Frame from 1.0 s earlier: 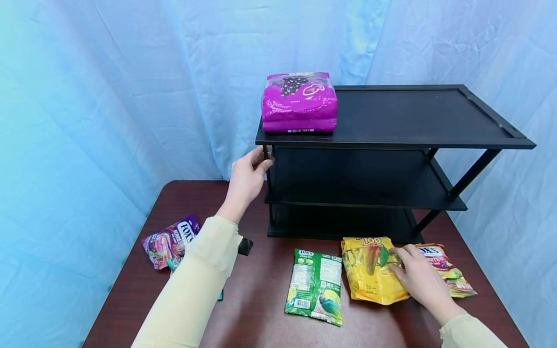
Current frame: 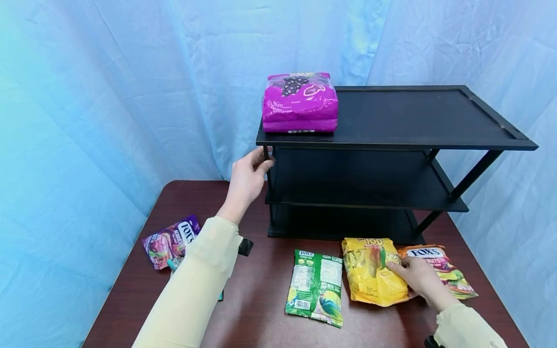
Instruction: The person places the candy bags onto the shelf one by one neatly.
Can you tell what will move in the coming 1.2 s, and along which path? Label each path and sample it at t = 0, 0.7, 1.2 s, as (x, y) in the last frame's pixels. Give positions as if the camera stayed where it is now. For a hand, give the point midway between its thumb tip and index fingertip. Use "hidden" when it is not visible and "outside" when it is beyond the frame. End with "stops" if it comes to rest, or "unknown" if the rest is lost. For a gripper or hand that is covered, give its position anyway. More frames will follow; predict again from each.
yellow Lot 100 candy bag: (376, 271) (374, 268) (385, 254)
right hand: (393, 264) (389, 254) (404, 244)

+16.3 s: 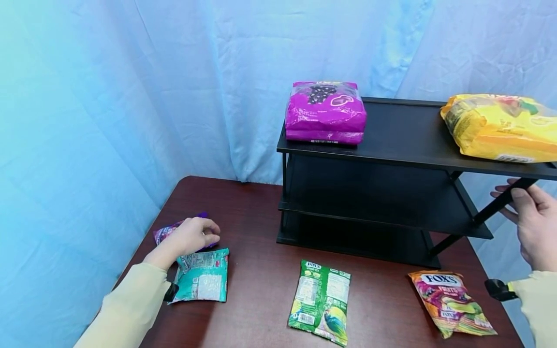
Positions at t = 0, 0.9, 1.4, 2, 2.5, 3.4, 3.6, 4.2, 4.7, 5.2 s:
teal Fox's mint candy bag: (202, 276) (202, 276) (201, 277) (202, 278) (202, 278) (212, 271) (215, 269) (221, 261) (228, 259) (232, 262)
left hand: (222, 236) (212, 262) (212, 264) (210, 265) (211, 264) (219, 256) (221, 253) (226, 247) (231, 245) (232, 250)

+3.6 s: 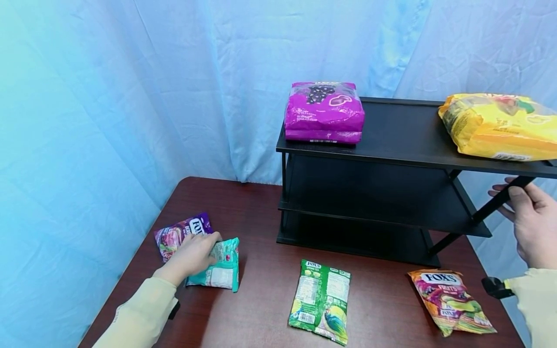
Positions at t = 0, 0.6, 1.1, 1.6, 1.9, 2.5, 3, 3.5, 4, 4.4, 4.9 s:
teal Fox's mint candy bag: (215, 265) (222, 257) (228, 253) (232, 255) (232, 255) (231, 257) (233, 259) (236, 262) (237, 265) stops
left hand: (221, 253) (227, 246) (231, 245) (232, 250) (231, 253) (224, 257) (227, 260) (234, 271) (242, 278) (246, 277) (238, 258)

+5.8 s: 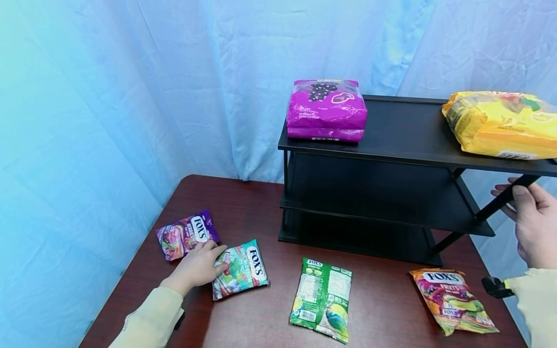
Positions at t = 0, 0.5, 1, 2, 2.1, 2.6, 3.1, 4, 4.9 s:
teal Fox's mint candy bag: (239, 270) (239, 273) (240, 274) (241, 277) (241, 277) (242, 274) (245, 269) (266, 257) (286, 242)
left hand: (229, 257) (225, 261) (222, 265) (225, 274) (225, 273) (229, 267) (234, 263) (250, 250) (269, 237)

